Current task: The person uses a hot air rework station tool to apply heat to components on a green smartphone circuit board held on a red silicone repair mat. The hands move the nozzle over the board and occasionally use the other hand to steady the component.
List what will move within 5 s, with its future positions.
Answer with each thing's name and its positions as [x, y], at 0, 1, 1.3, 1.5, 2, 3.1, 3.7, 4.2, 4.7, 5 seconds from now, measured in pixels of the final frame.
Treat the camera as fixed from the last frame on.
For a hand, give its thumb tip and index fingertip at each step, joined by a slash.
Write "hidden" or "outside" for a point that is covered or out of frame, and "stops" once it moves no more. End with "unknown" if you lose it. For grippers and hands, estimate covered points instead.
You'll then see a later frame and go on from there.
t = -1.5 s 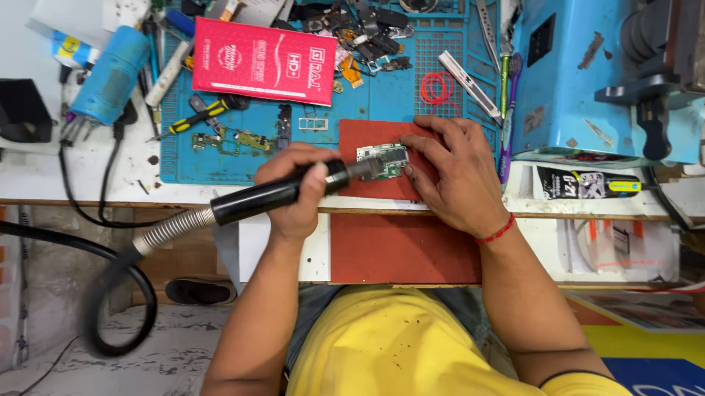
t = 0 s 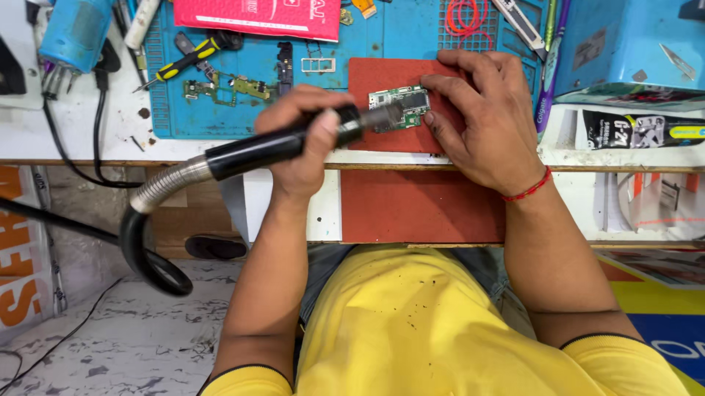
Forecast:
black hot air rework handpiece with hose: [275, 147] [279, 155] [274, 150] [280, 154] [279, 154] [289, 157] [283, 150] [283, 153] [289, 155] [293, 159]
left hand: [333, 117]/[339, 106] [339, 133]/[345, 121] [323, 111]/[329, 99] [339, 126]/[344, 117] [329, 116]/[336, 106] [347, 137]/[351, 119] [334, 113]/[336, 98] [334, 119]/[337, 103] [347, 134]/[351, 116] [349, 131]/[350, 114]

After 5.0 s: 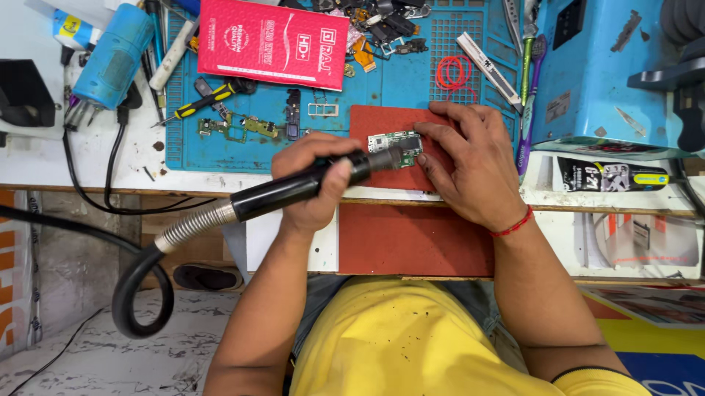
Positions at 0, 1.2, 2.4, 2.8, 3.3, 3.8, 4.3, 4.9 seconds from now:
left hand: [347, 164]/[348, 148] [347, 160]/[347, 147] [338, 157]/[341, 146] [343, 165]/[346, 152] [343, 168]/[344, 154] [330, 160]/[334, 149] [328, 152]/[331, 138] [337, 164]/[340, 148]

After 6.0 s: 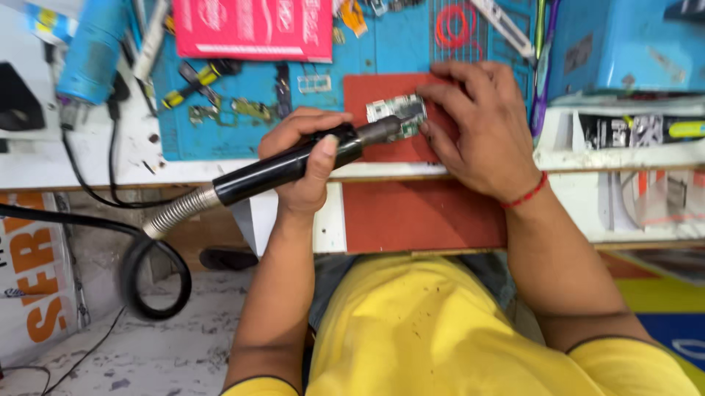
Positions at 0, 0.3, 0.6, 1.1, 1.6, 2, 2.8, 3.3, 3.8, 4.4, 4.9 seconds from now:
left hand: [332, 140]/[337, 124] [328, 133]/[330, 117] [342, 149]/[346, 132] [341, 143]/[342, 130] [328, 133]/[332, 119] [345, 155]/[347, 136] [334, 135]/[335, 121] [331, 134]/[332, 120] [327, 139]/[331, 125] [339, 149]/[342, 136] [334, 139]/[337, 125]
right hand: [427, 126]/[422, 88] [426, 133]/[422, 97] [426, 138]/[422, 102] stops

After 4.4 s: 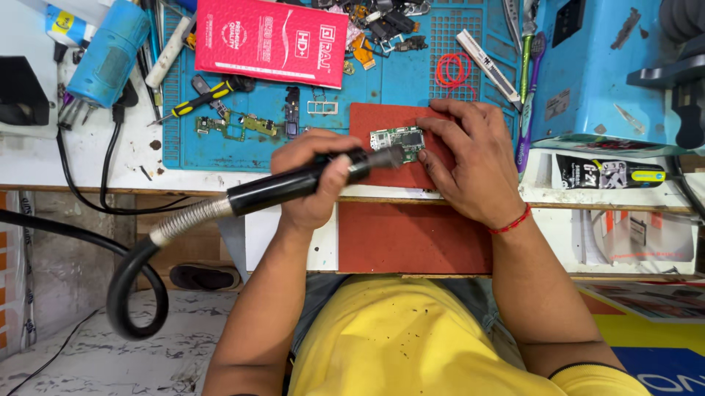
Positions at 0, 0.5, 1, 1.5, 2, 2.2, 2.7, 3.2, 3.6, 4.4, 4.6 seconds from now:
left hand: [347, 158]/[349, 146] [341, 149]/[344, 136] [347, 154]/[348, 142] [338, 149]/[338, 134] [335, 151]/[334, 136] [329, 148]/[330, 135] [333, 152]/[334, 139] [342, 148]/[346, 137] [346, 151]/[347, 141] [336, 148]/[338, 134] [331, 142]/[332, 127]

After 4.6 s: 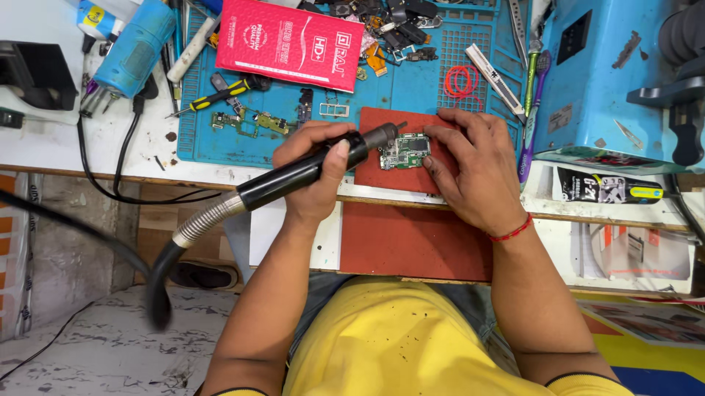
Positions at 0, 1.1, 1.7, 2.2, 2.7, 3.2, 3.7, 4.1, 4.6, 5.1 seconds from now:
left hand: [344, 145]/[345, 130] [350, 155]/[350, 141] [356, 163]/[355, 148] [352, 162]/[352, 147] [354, 157]/[356, 146] [345, 149]/[347, 136] [345, 147]/[348, 136] [357, 159]/[359, 148] stops

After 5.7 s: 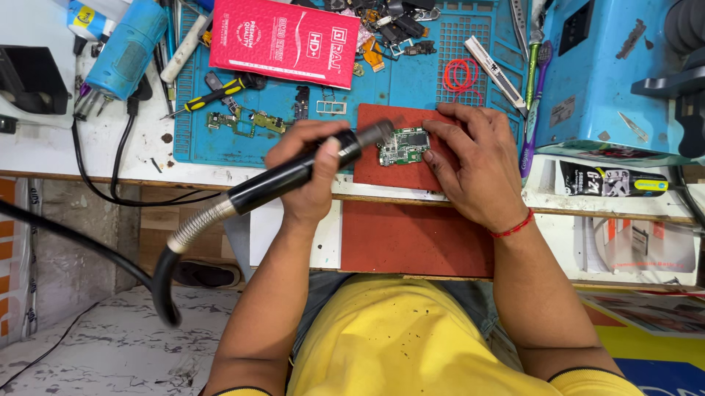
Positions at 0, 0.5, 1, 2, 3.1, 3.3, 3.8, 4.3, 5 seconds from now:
black hot air rework handpiece with hose: [289, 176] [293, 174] [292, 175] [287, 173] [299, 180] [296, 177] [302, 180] stops
left hand: [335, 144]/[337, 130] [339, 142]/[340, 128] [339, 143]/[340, 131] [333, 143]/[337, 131] [350, 160]/[352, 149] [344, 151]/[349, 141] [352, 160]/[354, 148] [359, 163]/[361, 149] [358, 163]/[359, 144]

